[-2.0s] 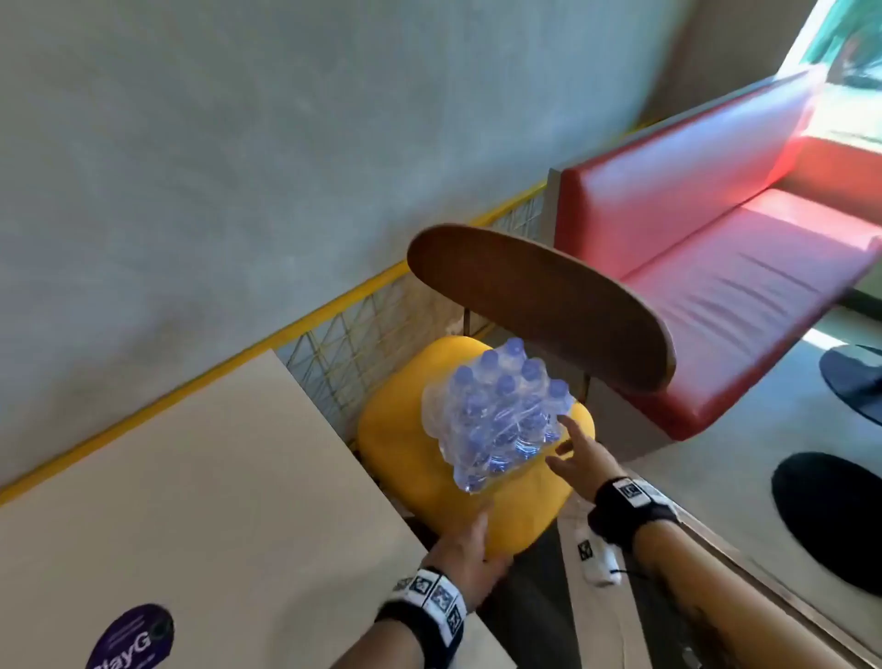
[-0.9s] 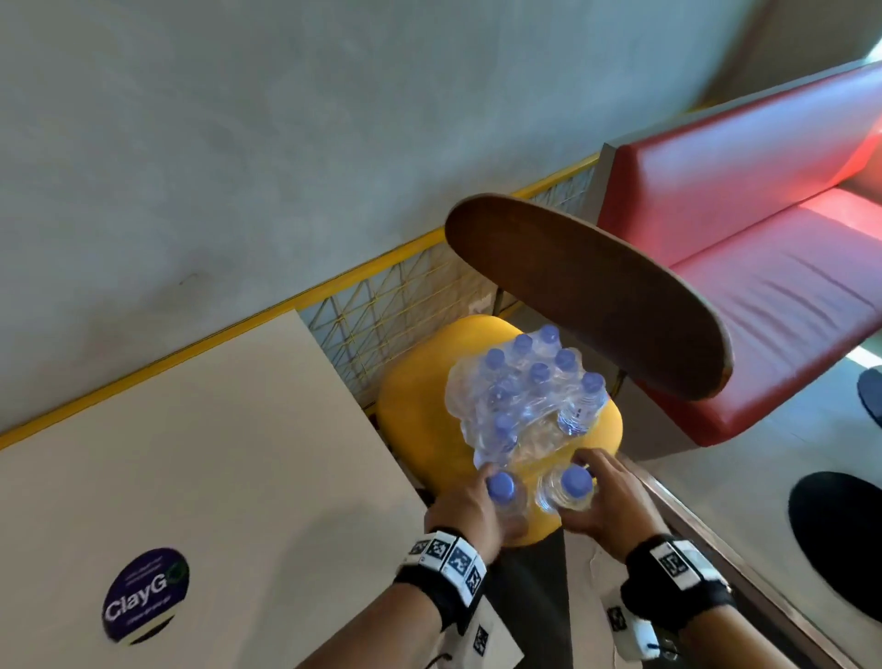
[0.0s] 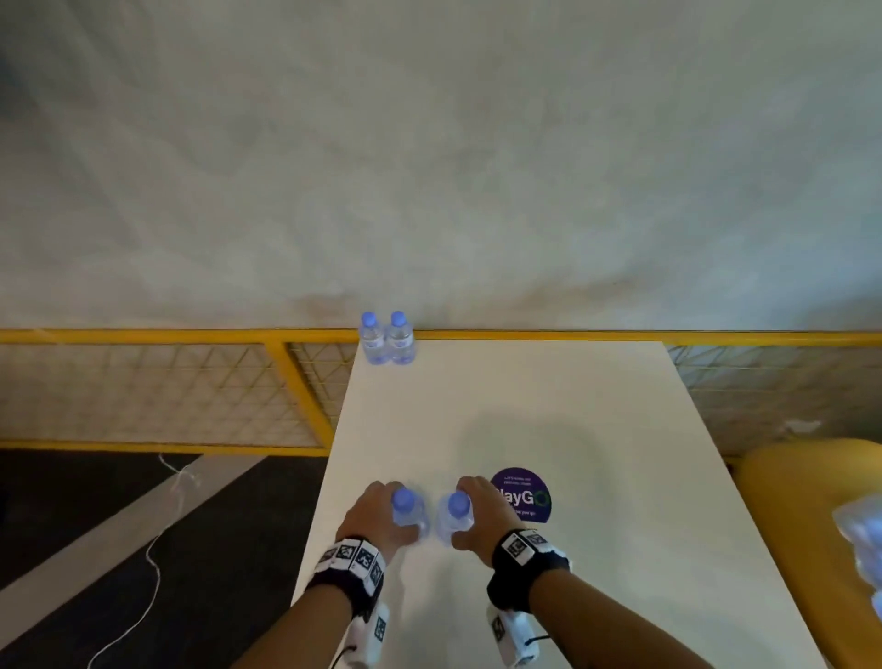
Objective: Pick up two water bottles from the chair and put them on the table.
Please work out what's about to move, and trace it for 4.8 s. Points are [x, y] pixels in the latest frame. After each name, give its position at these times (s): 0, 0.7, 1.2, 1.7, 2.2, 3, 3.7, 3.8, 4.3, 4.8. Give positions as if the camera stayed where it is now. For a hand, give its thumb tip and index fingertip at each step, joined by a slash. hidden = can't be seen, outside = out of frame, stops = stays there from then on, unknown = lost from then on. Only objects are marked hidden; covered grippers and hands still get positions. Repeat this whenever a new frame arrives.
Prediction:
small blue-capped water bottle: [409, 510] [399, 495] stops
small blue-capped water bottle: [455, 515] [442, 496] stops
small blue-capped water bottle: hidden hidden hidden outside outside [809, 603] [406, 557] [396, 551] [396, 536] [397, 543]
small blue-capped water bottle: hidden hidden hidden outside outside outside [476, 549] [460, 541] [437, 535] [447, 547]
left hand: [425, 532]/[409, 498] [423, 523]/[389, 464] [763, 639]/[742, 617] outside outside [835, 647]/[786, 599] [428, 577]/[405, 555] [419, 571]/[399, 551] [417, 556]/[404, 549] [426, 579]/[387, 563]
right hand: [451, 540]/[458, 501] [454, 529]/[467, 478] [807, 617]/[812, 609] outside outside outside [468, 581]/[479, 550] [452, 573]/[462, 543] [429, 563]/[447, 528] [468, 585]/[484, 546]

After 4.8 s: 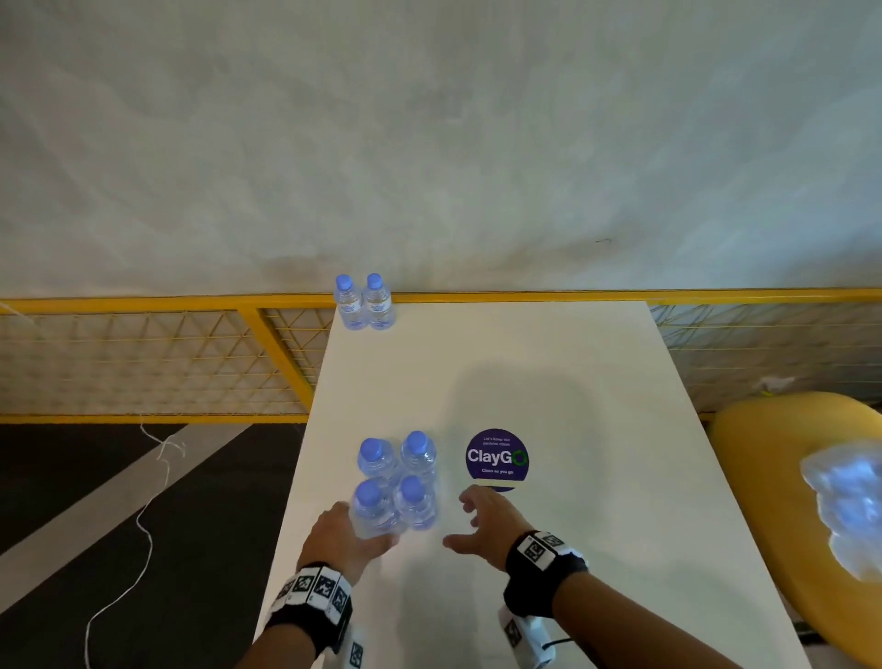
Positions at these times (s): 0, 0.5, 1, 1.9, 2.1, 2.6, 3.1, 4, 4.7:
small blue-capped water bottle: hidden hidden hidden outside [881, 550] [474, 441] [455, 458] [457, 457] [466, 457]
small blue-capped water bottle: hidden hidden hidden outside outside [557, 530] [463, 501] [459, 504] [466, 506]
left hand: [403, 538]/[365, 524] [685, 581]/[657, 559] outside outside outside/[876, 518] [485, 465]/[466, 438] [453, 480]/[450, 447] [435, 469]/[453, 444] [856, 594]/[853, 588]
right hand: [444, 542]/[461, 505] [818, 614]/[826, 613] outside outside outside [549, 558]/[557, 515] [454, 523]/[464, 484] [456, 532]/[471, 474] outside

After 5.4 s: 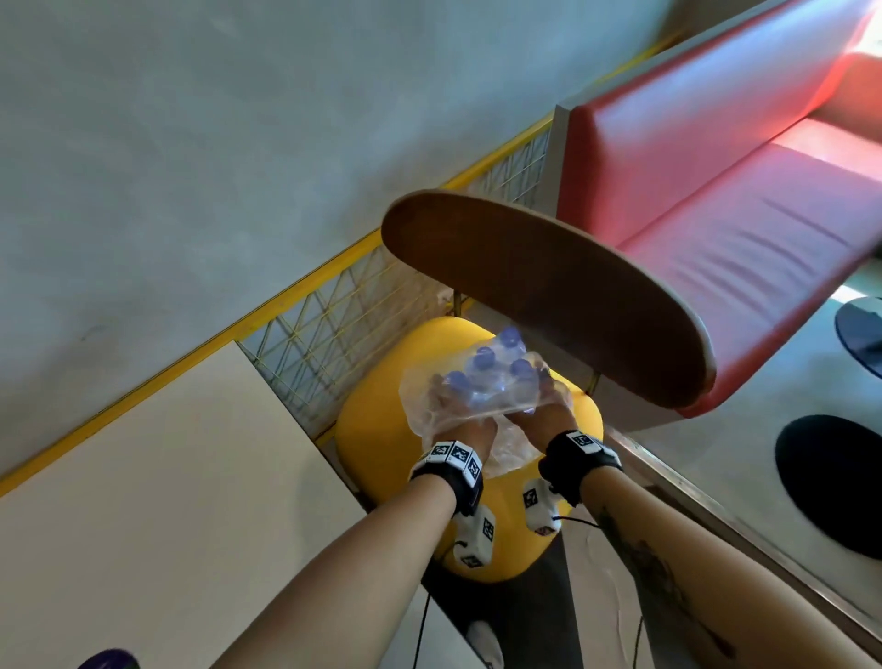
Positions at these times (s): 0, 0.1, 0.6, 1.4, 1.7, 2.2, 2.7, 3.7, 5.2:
small blue-capped water bottle: [456, 393] [460, 393] [499, 450] outside outside outside stops
small blue-capped water bottle: [522, 382] [519, 383] [530, 432] outside outside outside outside outside outside
left hand: [489, 420]/[488, 434] [487, 404]/[469, 390] [485, 459]/[487, 434] outside outside outside outside [407, 596]/[410, 590] [495, 409]/[483, 384]
right hand: [499, 405]/[532, 368] [503, 405]/[526, 370] [520, 456]/[534, 414] outside outside outside outside [492, 492]/[490, 485] [509, 395]/[511, 386]

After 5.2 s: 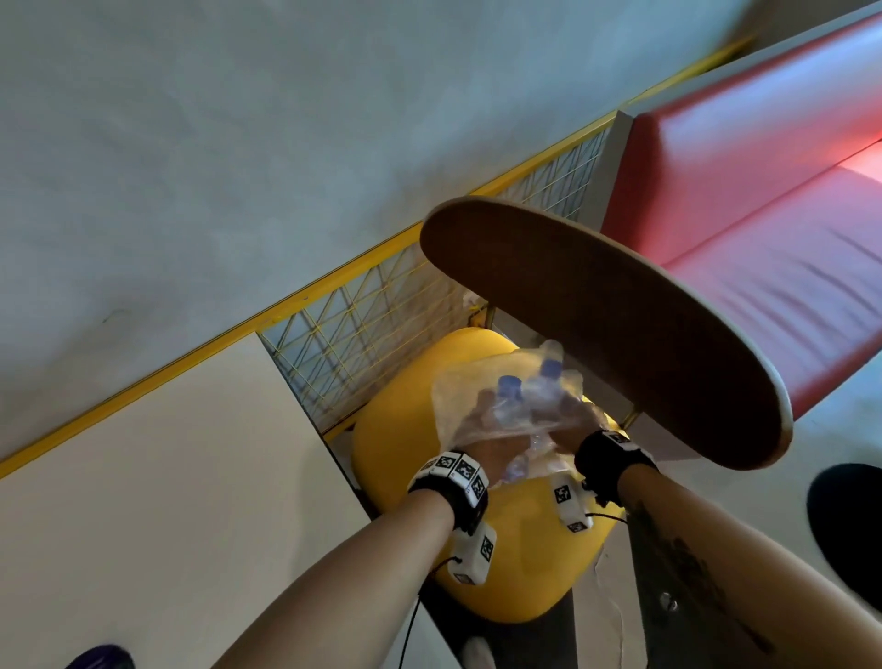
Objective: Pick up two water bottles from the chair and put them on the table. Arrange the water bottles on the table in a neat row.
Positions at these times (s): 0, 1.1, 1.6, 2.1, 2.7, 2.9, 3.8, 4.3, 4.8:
small blue-capped water bottle: [510, 404] outside outside outside outside stops
small blue-capped water bottle: [547, 389] outside outside outside outside outside stops
left hand: [525, 440]/[513, 409] outside outside outside outside outside outside outside outside
right hand: [539, 423]/[542, 413] outside outside outside outside outside outside outside outside

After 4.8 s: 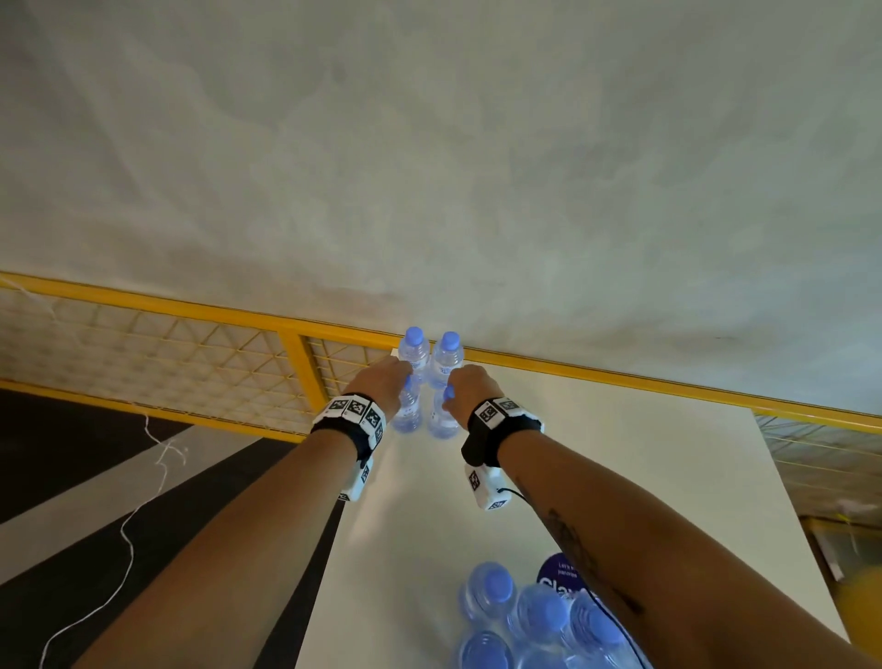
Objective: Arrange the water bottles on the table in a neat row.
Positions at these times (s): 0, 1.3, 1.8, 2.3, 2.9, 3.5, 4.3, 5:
small blue-capped water bottle: [407, 407] [406, 380] stops
small blue-capped water bottle: [488, 592] [488, 592] [497, 594] [491, 496] [487, 374] [485, 357] stops
small blue-capped water bottle: [444, 412] [443, 392] stops
small blue-capped water bottle: [485, 652] [485, 652] outside [506, 584] [493, 427] [478, 411] [493, 411] [493, 411]
small blue-capped water bottle: [540, 614] [540, 614] [540, 614] [540, 614] [540, 614] [540, 614] [540, 614] [560, 595]
left hand: [398, 387]/[403, 385] [471, 531]/[468, 504] [504, 617]/[497, 590] [486, 485]/[486, 481] [481, 364]/[481, 363] [476, 361]/[476, 360] [571, 619]/[573, 600] [561, 581]/[550, 565]
right hand: [447, 399]/[453, 396] [495, 586]/[492, 555] outside/[496, 662] [517, 571]/[530, 568] [502, 407]/[506, 408] [482, 388]/[486, 381] outside/[556, 643] outside

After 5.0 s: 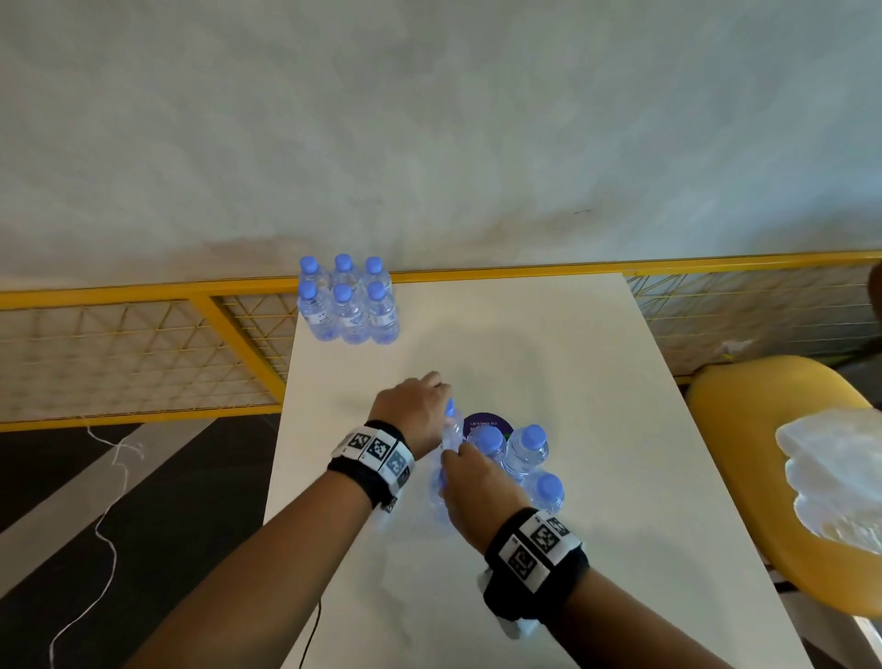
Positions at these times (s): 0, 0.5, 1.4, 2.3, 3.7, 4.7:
small blue-capped water bottle: [449, 425] [430, 293] [410, 273] [409, 267] [409, 267] hidden
small blue-capped water bottle: [444, 494] [423, 344] [408, 313] [416, 306] hidden hidden
small blue-capped water bottle: [485, 444] [485, 444] [485, 444] [485, 444] [460, 298] [441, 273]
small blue-capped water bottle: [495, 489] [495, 489] [495, 489] [495, 489] [458, 352] [437, 316]
left hand: [450, 416]/[440, 407] [420, 290]/[418, 285] [397, 277]/[403, 278] [478, 403]/[489, 399] [455, 295]/[455, 290] [434, 275]/[441, 276]
right hand: [453, 490]/[452, 479] [426, 329]/[432, 329] [410, 306]/[411, 287] [478, 443]/[472, 425] [464, 331]/[464, 326] [444, 291]/[441, 281]

